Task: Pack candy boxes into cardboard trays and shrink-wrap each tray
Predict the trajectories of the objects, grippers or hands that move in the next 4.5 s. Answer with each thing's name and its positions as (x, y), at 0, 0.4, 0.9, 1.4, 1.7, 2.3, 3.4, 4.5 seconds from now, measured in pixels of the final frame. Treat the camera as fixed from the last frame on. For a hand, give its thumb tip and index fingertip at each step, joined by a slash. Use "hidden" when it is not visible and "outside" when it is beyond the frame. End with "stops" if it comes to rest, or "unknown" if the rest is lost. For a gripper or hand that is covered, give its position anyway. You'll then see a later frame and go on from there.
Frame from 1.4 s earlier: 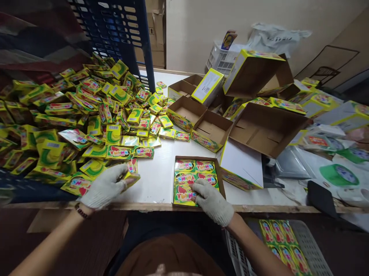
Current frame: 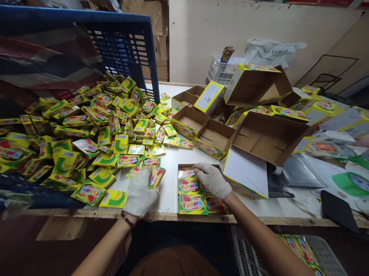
yellow-green candy box: (156, 178) (176, 170) (188, 164) (186, 171) (185, 173) hidden hidden hidden
yellow-green candy box: hidden hidden (151, 189) (151, 189) (151, 188) (192, 173) (187, 173) hidden
yellow-green candy box: (151, 162) (151, 162) (151, 162) (151, 162) (151, 162) (151, 162) (191, 155) (182, 172)
left hand: (158, 183)/(157, 169) (166, 178)/(165, 165) (185, 167)/(183, 164) (189, 205)/(192, 191) (153, 191)/(147, 180) (185, 179)/(188, 159) (183, 175)/(177, 161) unknown
right hand: (193, 170)/(189, 168) (186, 169)/(179, 160) (188, 166)/(189, 156) (187, 168)/(187, 169) (189, 172)/(185, 173) (196, 171)/(192, 164) (193, 159)/(189, 150) (185, 180)/(189, 167)

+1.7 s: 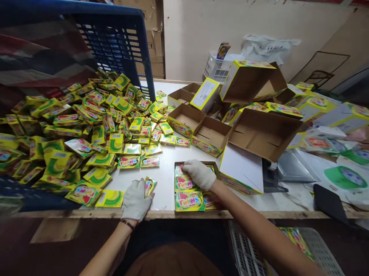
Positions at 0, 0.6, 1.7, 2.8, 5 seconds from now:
yellow-green candy box: (149, 187) (189, 171) (184, 171) hidden hidden
yellow-green candy box: (150, 162) (150, 162) (188, 153) (180, 170) (178, 168)
left hand: (151, 190)/(144, 179) (182, 176)/(184, 157) (180, 173)/(174, 159) unknown
right hand: (187, 170)/(183, 171) (194, 169)/(190, 162) (190, 157)/(186, 148) (183, 178)/(187, 165) (208, 200)/(206, 199)

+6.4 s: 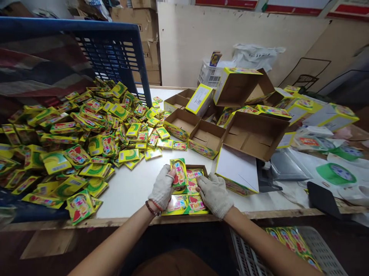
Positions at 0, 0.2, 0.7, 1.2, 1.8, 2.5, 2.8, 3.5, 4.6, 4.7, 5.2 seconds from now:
yellow-green candy box: (178, 172) (179, 171) (196, 170) (195, 171) (192, 172) (192, 172) hidden hidden hidden hidden hidden
yellow-green candy box: hidden hidden hidden hidden hidden (173, 170) (176, 176) (177, 175) (189, 173) (199, 177) (194, 173)
left hand: (175, 167)/(174, 172) (180, 165)/(178, 169) (182, 176)/(181, 166) (182, 173)/(180, 163) (147, 163)/(148, 155) (173, 165)/(173, 165) (179, 172)/(176, 168) (177, 174)/(175, 168) (187, 172)/(187, 168) (186, 179)/(183, 170) (138, 166)/(135, 160)
right hand: (198, 187)/(197, 182) (194, 179)/(193, 175) (201, 165)/(196, 161) (199, 164)/(196, 165) (196, 177)/(194, 166) (191, 184)/(194, 172) (190, 186)/(193, 172) (196, 181)/(198, 174) (195, 176)/(193, 163) (199, 174)/(191, 168) (194, 198)/(195, 201)

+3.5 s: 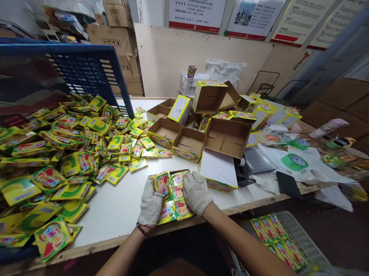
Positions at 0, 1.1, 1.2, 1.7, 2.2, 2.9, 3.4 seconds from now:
yellow-green candy box: (162, 184) (173, 181) (183, 183) (179, 180) stops
yellow-green candy box: hidden (117, 177) (117, 177) (118, 175) (131, 178) (143, 170) (141, 165)
left hand: (163, 183)/(161, 178) (171, 179)/(172, 176) (171, 187)/(168, 178) (123, 182)/(120, 175) (134, 174)/(134, 175) (148, 174)/(147, 168) (141, 162)/(142, 166)
right hand: (183, 188)/(184, 180) (180, 183)/(178, 170) (183, 180)/(176, 175) (182, 205)/(183, 208) (183, 201)/(181, 202) (181, 183)/(176, 184) (178, 187)/(175, 181)

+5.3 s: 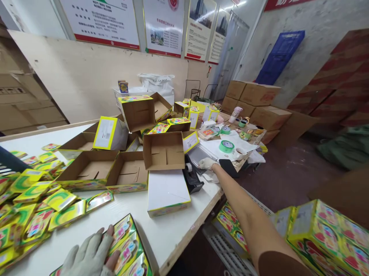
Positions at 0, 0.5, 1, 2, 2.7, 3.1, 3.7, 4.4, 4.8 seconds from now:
clear plastic sheet: (199, 156) (200, 156) (176, 161) outside outside outside outside outside outside
right hand: (190, 154)/(191, 150) (195, 160)/(197, 154) (208, 150)/(212, 154) (137, 229)/(130, 219) (175, 245)/(175, 240) (195, 178)/(198, 181) (200, 197)/(206, 201) (146, 243)/(153, 240) (149, 255)/(156, 251)

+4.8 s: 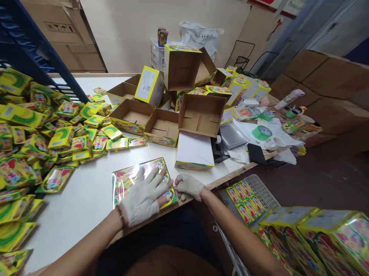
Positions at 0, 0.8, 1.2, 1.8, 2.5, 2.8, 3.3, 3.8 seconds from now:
cardboard display tray: (144, 192) (142, 178) (143, 178) (144, 179) (145, 181) (136, 186) stops
clear plastic sheet: (144, 189) (142, 176) (144, 176) (146, 176) (145, 178) (137, 182) stops
left hand: (164, 198)/(171, 183) (142, 206)/(147, 198) (139, 206)/(145, 205) (148, 205)/(152, 196) (126, 173)/(133, 166) (126, 210)/(125, 202) (129, 218)/(137, 214) (119, 206)/(111, 205)
right hand: (171, 188)/(176, 187) (229, 157)/(230, 160) (216, 172)/(219, 176) (154, 199)/(157, 206) unknown

